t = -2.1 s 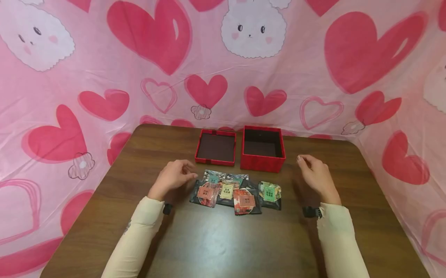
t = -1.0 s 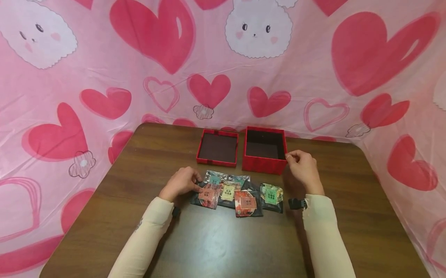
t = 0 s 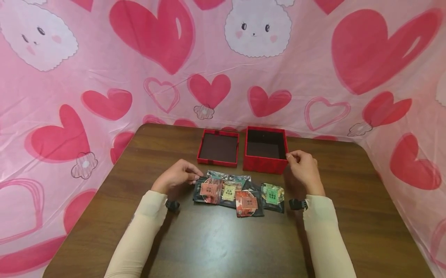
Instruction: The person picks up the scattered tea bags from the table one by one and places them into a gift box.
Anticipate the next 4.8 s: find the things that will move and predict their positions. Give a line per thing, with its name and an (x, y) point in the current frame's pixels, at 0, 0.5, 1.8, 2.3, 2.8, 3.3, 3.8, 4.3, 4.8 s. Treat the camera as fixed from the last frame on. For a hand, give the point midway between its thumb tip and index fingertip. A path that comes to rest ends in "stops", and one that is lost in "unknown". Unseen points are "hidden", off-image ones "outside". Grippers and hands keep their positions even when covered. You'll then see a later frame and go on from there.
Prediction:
pink-label tea bag: (208, 190) (219, 169) (261, 138) (265, 153) stops
left hand: (198, 178) (208, 158) (249, 135) (249, 135) (238, 140) (211, 155) (208, 170) (210, 174) (208, 175)

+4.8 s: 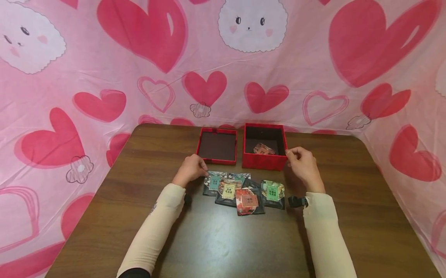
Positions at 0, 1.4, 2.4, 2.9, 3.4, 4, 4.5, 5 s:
teal-label tea bag: (215, 183) (208, 157) (234, 140) (255, 138) (264, 139) (263, 148) stops
left hand: (206, 174) (197, 147) (223, 131) (243, 128) (252, 129) (247, 131) (241, 138) (234, 144)

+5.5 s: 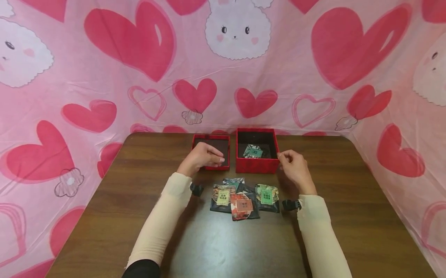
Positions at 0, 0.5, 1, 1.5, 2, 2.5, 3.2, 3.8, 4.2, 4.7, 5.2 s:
yellow-label tea bag: (222, 198) (222, 198) (222, 198) (222, 198) (224, 192) (223, 187) (225, 176) (232, 164) (238, 157) (247, 146) (254, 141)
left hand: (224, 159) (222, 172) (217, 182) (216, 185) (216, 182) (214, 177) (215, 167) (222, 154) (228, 147) (236, 138) (241, 134)

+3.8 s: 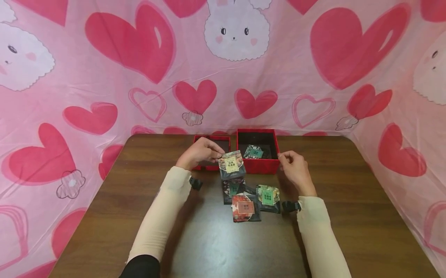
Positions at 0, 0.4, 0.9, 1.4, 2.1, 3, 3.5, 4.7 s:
yellow-label tea bag: (232, 164) (238, 158) (247, 147) (254, 142) (251, 154) stops
left hand: (222, 155) (228, 148) (237, 139) (241, 134) (243, 136) (239, 154) (235, 169) (234, 201)

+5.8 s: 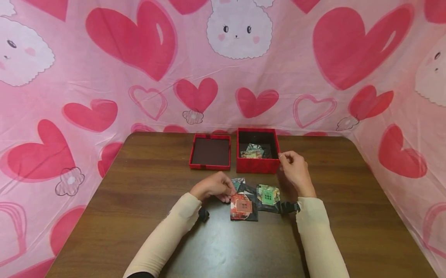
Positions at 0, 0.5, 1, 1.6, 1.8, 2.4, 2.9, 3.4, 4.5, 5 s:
red-orange tea bag: (244, 206) (243, 191) (245, 181) (250, 155) (251, 149) (253, 141) (258, 137) (255, 151) stops
left hand: (234, 196) (231, 182) (234, 171) (237, 148) (239, 142) (241, 135) (245, 131) (241, 133) (239, 162) (241, 173)

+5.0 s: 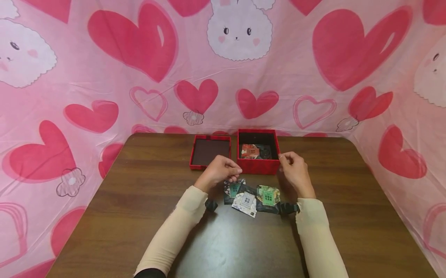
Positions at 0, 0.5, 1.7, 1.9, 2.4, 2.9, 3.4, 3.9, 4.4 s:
white and black tea bag: (245, 201) (245, 201) (246, 201) (246, 200) (241, 193) (241, 184) (247, 167) (253, 150) (258, 140)
left hand: (241, 173) (243, 183) (242, 187) (241, 186) (234, 180) (233, 171) (237, 155) (242, 139) (245, 131)

